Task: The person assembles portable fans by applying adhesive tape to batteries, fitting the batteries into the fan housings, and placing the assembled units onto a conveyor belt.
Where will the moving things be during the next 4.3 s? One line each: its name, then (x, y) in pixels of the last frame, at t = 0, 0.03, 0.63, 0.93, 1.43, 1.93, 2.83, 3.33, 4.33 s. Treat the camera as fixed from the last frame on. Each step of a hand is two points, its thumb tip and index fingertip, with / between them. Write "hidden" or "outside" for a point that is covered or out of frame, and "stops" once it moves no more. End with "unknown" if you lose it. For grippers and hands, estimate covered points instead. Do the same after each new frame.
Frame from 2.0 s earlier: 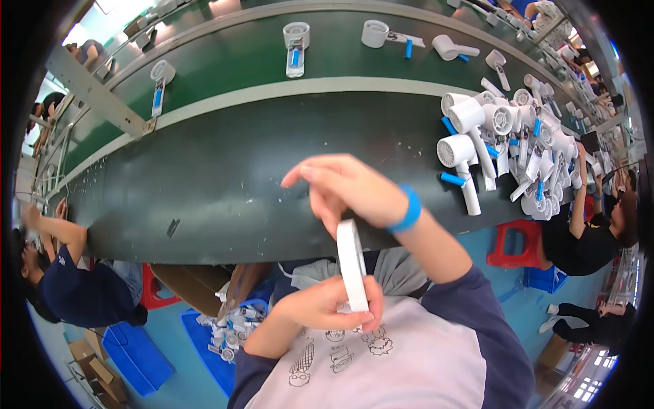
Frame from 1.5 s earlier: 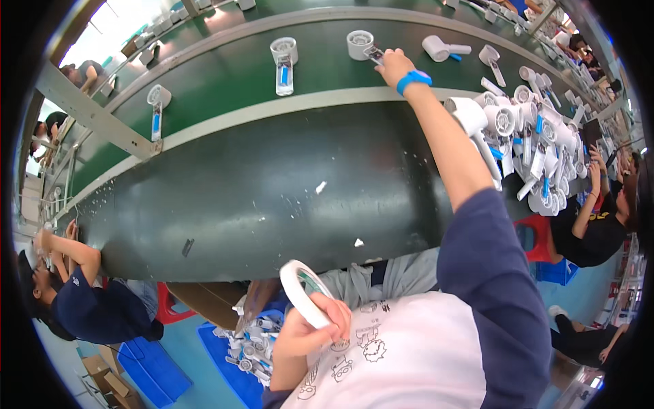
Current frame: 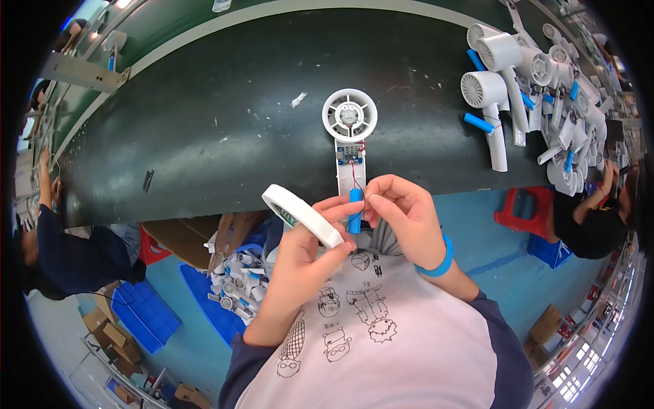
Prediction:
white tape roll: (301, 216) (302, 216) (302, 226) (296, 227) (293, 231) (299, 235) (322, 242) (322, 240) (308, 255)
white handheld fan with blue battery: (350, 143) (348, 143) (343, 151) (343, 152) (331, 158) (313, 166) (346, 183) (347, 178) outside
left hand: (347, 248)/(357, 209) (347, 250)/(358, 210) (342, 264)/(360, 226) (338, 257)/(353, 219) (329, 264)/(339, 238) (341, 278)/(350, 252) (348, 281)/(364, 256) (348, 274)/(367, 252) (324, 298)/(355, 281)
right hand: (370, 199)/(365, 197) (370, 199)/(364, 198) (374, 192)/(375, 175) (377, 198)/(375, 180) (371, 241)/(354, 196) (360, 254)/(342, 199) (380, 250)/(402, 232) (374, 223)/(394, 174) (279, 149)/(241, 133)

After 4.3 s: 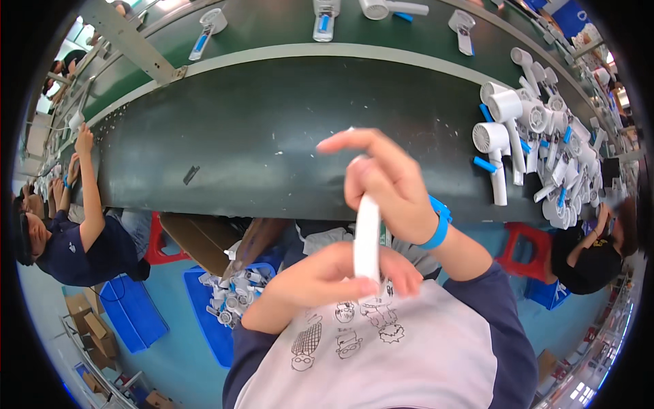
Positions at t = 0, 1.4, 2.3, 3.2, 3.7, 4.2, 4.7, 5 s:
white tape roll: (368, 243) (305, 202) (341, 219) (340, 240) (333, 251) (348, 256) stops
white handheld fan with blue battery: (389, 8) (386, 130) (388, 172) (375, 179) (375, 192) (384, 201) stops
left hand: (374, 281)/(398, 270) (347, 235)/(355, 211) (375, 252)/(386, 218) (366, 272)/(370, 261) (359, 280)/(366, 265) (366, 285)/(380, 261) (367, 284)/(381, 273) (366, 284)/(382, 271)
right hand: (358, 163)/(327, 147) (398, 170)/(405, 158) (403, 192)/(394, 190) (378, 258)/(381, 204) (363, 266)/(399, 236) (388, 272)/(415, 235) (391, 261)/(392, 240) (394, 257)/(404, 213)

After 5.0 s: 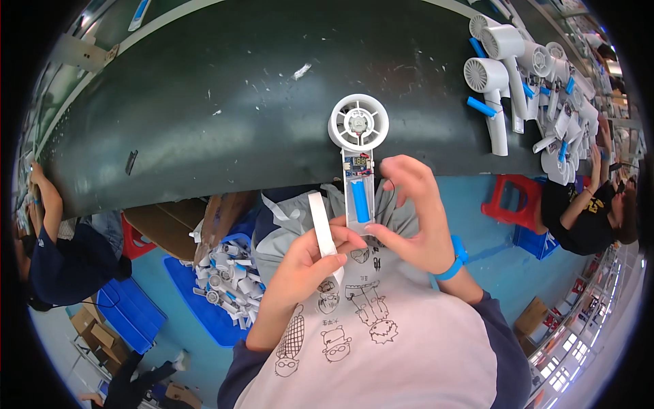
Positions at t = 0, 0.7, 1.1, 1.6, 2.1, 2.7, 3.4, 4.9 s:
white tape roll: (322, 226) (326, 230) (315, 229) (285, 223) (281, 218) (359, 277) (302, 248) (327, 197)
white handheld fan with blue battery: (359, 155) (362, 157) (349, 113) outside stops
white handheld fan with blue battery: outside outside outside outside (350, 62) (378, 100) (371, 97) (392, 137)
left hand: (343, 258)/(362, 241) (347, 261)/(365, 240) (344, 262)/(359, 242) (302, 262)/(309, 256) (312, 252)/(310, 249) (374, 336)/(393, 322) (316, 307)/(313, 287) (363, 243)/(376, 202)
right hand: (375, 224)/(384, 167) (382, 210)/(387, 174) (359, 168)/(348, 149) outside (360, 125)/(370, 82) (344, 163)/(309, 164) (409, 127)/(409, 123) (398, 221)/(390, 162)

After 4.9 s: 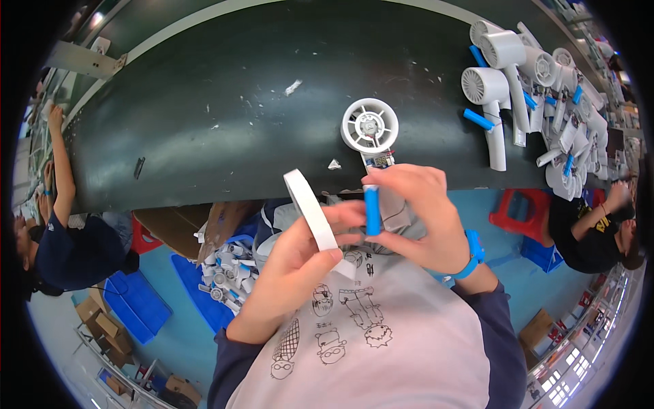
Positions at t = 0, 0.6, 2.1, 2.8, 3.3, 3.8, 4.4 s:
white tape roll: (311, 212) (317, 225) (325, 232) (319, 239) (255, 223) (245, 219) (241, 220)
white handheld fan with blue battery: (376, 154) (352, 160) (363, 165) outside hidden hidden hidden
left hand: (342, 257)/(358, 217) (352, 272)/(355, 237) (342, 271)/(360, 241) (330, 282)/(349, 271) (263, 273)/(279, 256) (247, 269)/(268, 249) (245, 271)/(260, 250)
right hand: (383, 235)/(372, 179) (370, 258)/(347, 207) (381, 232)/(366, 204) (414, 7)/(422, 4) outside outside outside

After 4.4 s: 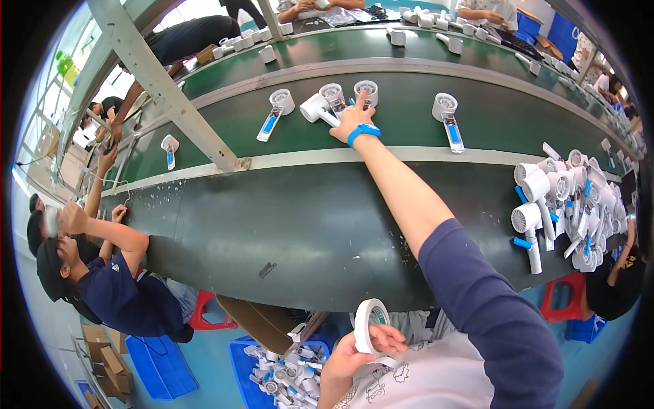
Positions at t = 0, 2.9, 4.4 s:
long white tape backing strip: hidden outside (343, 392)
right hand: (338, 133)/(355, 112) (423, 373)/(430, 365) outside

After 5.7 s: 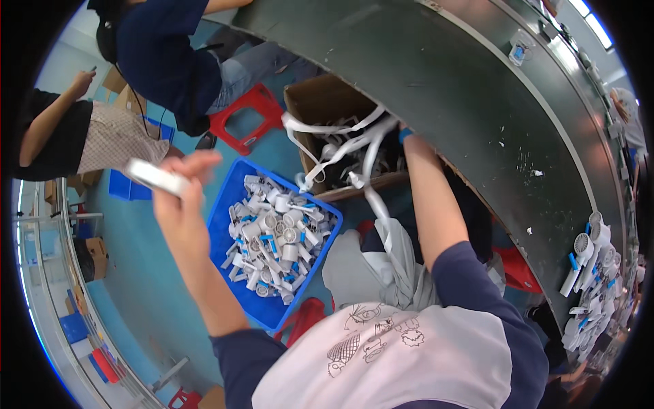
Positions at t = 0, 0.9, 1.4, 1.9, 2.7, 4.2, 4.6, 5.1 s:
white tape roll: (157, 178) (385, 185) (376, 210) (384, 215) (337, 132) (515, 268) (547, 283) (531, 288)
long white tape backing strip: (349, 146) (380, 149) (380, 149) (380, 149) (380, 149) (380, 149) hidden hidden
left hand: (199, 173)/(196, 160) (371, 202)/(390, 171) (383, 216)/(392, 210) (388, 226)/(399, 219) (344, 136)/(352, 124) (502, 302)/(507, 276) (559, 279)/(541, 308) (521, 326)/(521, 321)
right hand: (406, 97)/(409, 89) (456, 231)/(446, 217) (424, 281)/(424, 266) (463, 289)/(465, 276) unknown

